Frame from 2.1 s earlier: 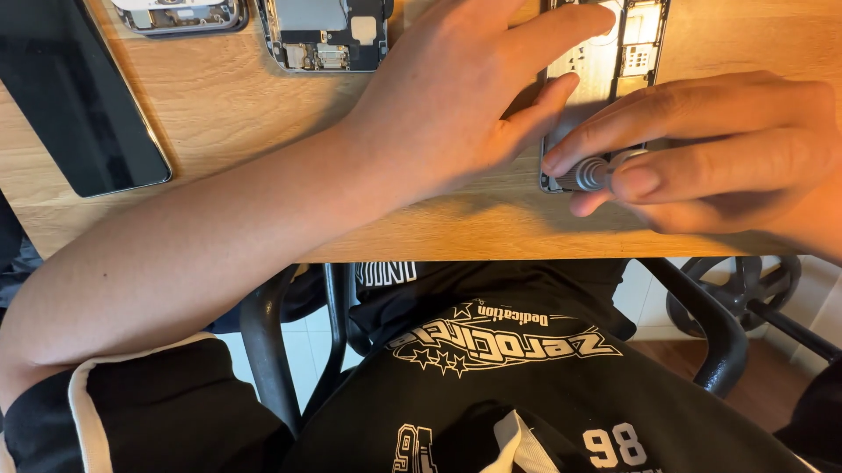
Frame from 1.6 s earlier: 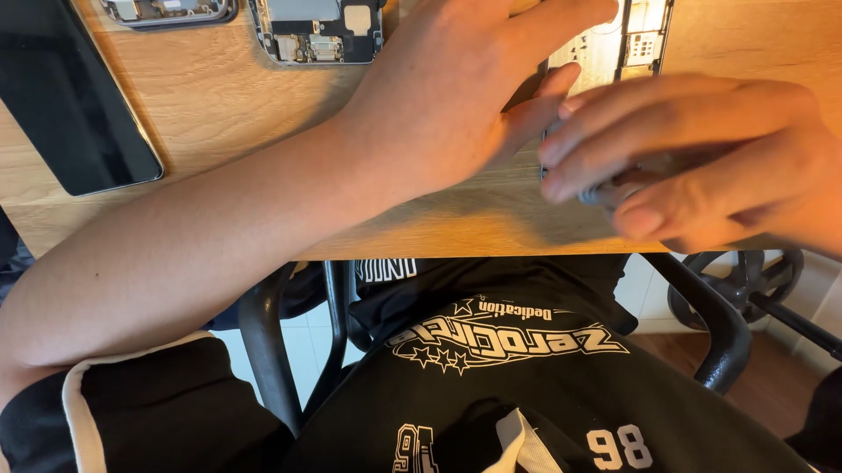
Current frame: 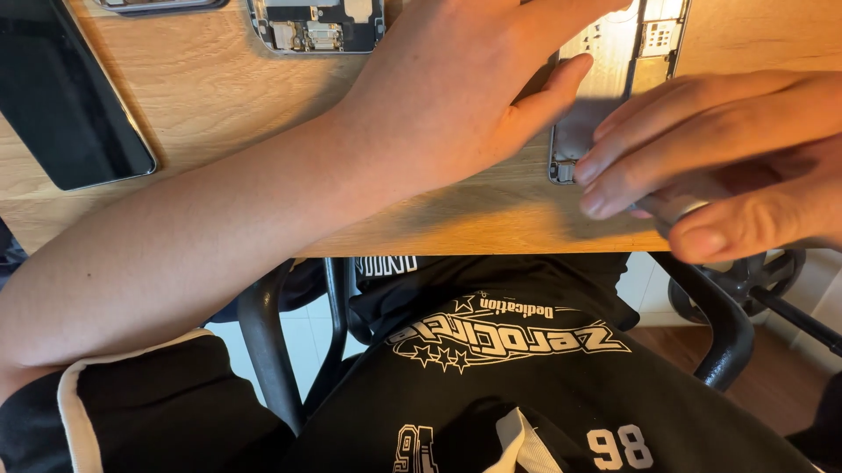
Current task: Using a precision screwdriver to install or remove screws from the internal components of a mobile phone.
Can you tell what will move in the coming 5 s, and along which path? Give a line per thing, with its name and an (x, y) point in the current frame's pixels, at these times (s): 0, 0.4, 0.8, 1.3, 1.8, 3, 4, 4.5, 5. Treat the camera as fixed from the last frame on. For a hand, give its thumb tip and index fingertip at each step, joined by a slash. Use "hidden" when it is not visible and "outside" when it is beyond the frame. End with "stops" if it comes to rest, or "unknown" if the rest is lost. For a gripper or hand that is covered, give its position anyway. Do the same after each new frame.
gray precision screwdriver: (651, 204) (631, 188) (627, 184) (631, 175) (701, 14) (668, 185) hidden hidden (696, 219)
right hand: (689, 260)/(608, 209) (684, 220)/(662, 222) (636, 215)/(672, 207) (635, 230)/(679, 188) (721, 27)/(662, 14) (739, 257)/(676, 160) unknown

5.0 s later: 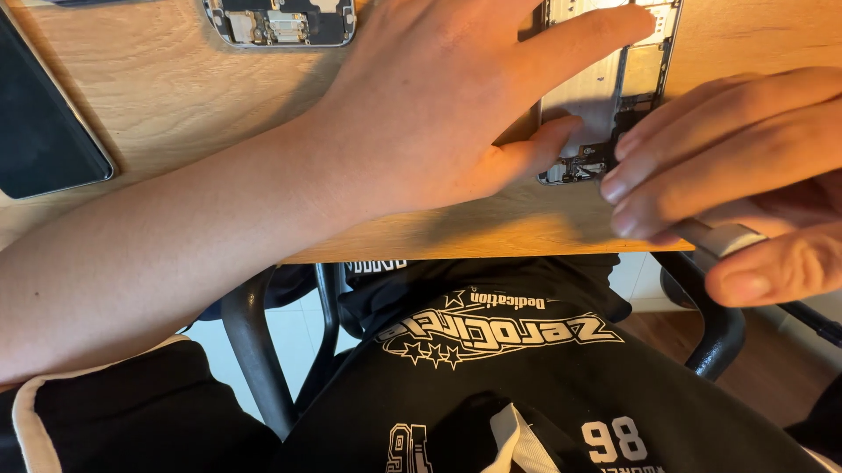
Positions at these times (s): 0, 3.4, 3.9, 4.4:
gray precision screwdriver: (684, 226) hidden (652, 167) (628, 192)
left hand: (579, 117)/(629, 19) (619, 123)/(616, 103) unknown

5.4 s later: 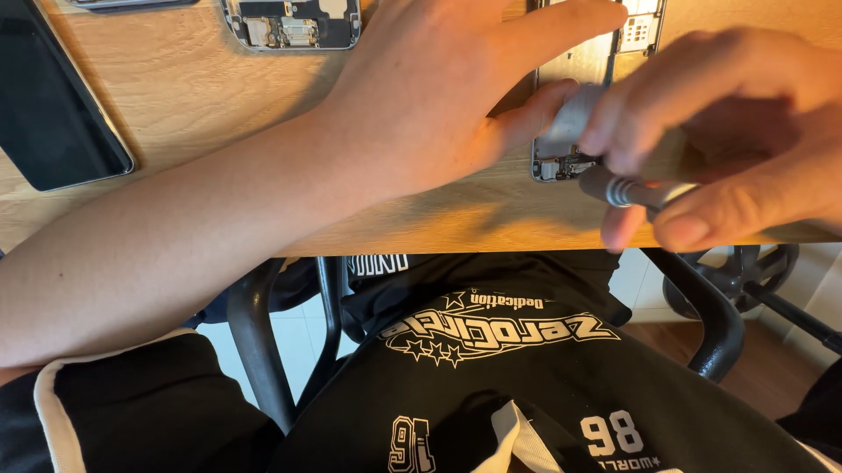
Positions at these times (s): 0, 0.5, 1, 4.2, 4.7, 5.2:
gray precision screwdriver: (621, 192) hidden hidden (657, 175) (665, 200) (675, 197)

